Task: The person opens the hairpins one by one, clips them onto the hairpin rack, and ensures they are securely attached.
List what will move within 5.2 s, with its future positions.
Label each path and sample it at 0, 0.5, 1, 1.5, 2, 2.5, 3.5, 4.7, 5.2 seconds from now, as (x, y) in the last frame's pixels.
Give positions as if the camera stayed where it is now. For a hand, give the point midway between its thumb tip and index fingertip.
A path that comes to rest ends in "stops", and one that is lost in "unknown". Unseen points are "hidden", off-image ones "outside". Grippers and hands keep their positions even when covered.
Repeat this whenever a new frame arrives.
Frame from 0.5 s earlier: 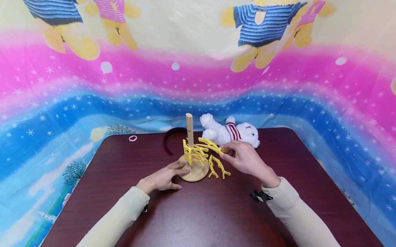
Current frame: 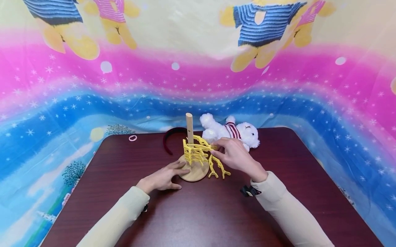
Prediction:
yellow branch-shaped hair clip: (201, 144) (196, 144) stops
right hand: (212, 150) (207, 148) (204, 148) (204, 149) (205, 149) (208, 148) (224, 164) (228, 176) (231, 175)

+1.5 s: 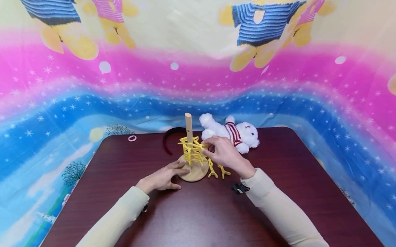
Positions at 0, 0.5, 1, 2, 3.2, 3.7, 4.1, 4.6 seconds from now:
yellow branch-shaped hair clip: (221, 167) (221, 167) (221, 167) (221, 167) (221, 166) (221, 165) (222, 163) (223, 160)
right hand: (204, 149) (204, 149) (207, 148) (223, 164) (228, 176) (230, 175) (230, 171) (232, 166)

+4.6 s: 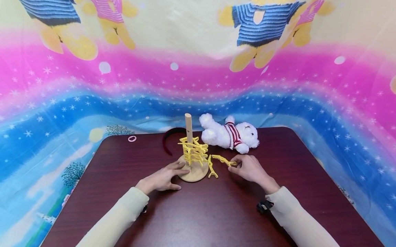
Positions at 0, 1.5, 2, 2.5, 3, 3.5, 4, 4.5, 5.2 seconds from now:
yellow branch-shaped hair clip: (223, 160) (214, 140) (204, 137) (195, 137) stops
right hand: (232, 166) (225, 147) (214, 144) (206, 143) (204, 142) (204, 141) (205, 141) (206, 141) (216, 153)

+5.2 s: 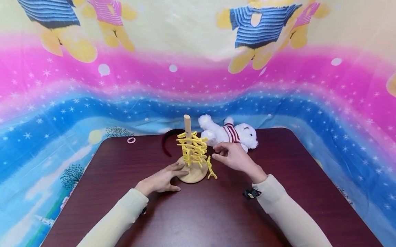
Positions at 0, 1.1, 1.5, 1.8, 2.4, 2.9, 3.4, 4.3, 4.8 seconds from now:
yellow branch-shaped hair clip: (210, 167) (210, 167) (210, 166) (211, 165) (212, 165) (213, 165) (214, 161) (221, 151) (220, 140)
right hand: (215, 154) (213, 175) (213, 176) (216, 176) (221, 175) (223, 175) (224, 167) (232, 158) (231, 146)

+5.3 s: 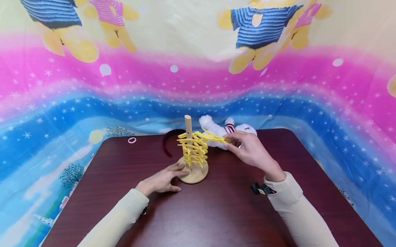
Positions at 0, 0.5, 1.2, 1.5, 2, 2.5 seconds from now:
yellow branch-shaped hair clip: (212, 137) (201, 135) (191, 134) stops
right hand: (226, 143) (213, 140) (205, 137) stops

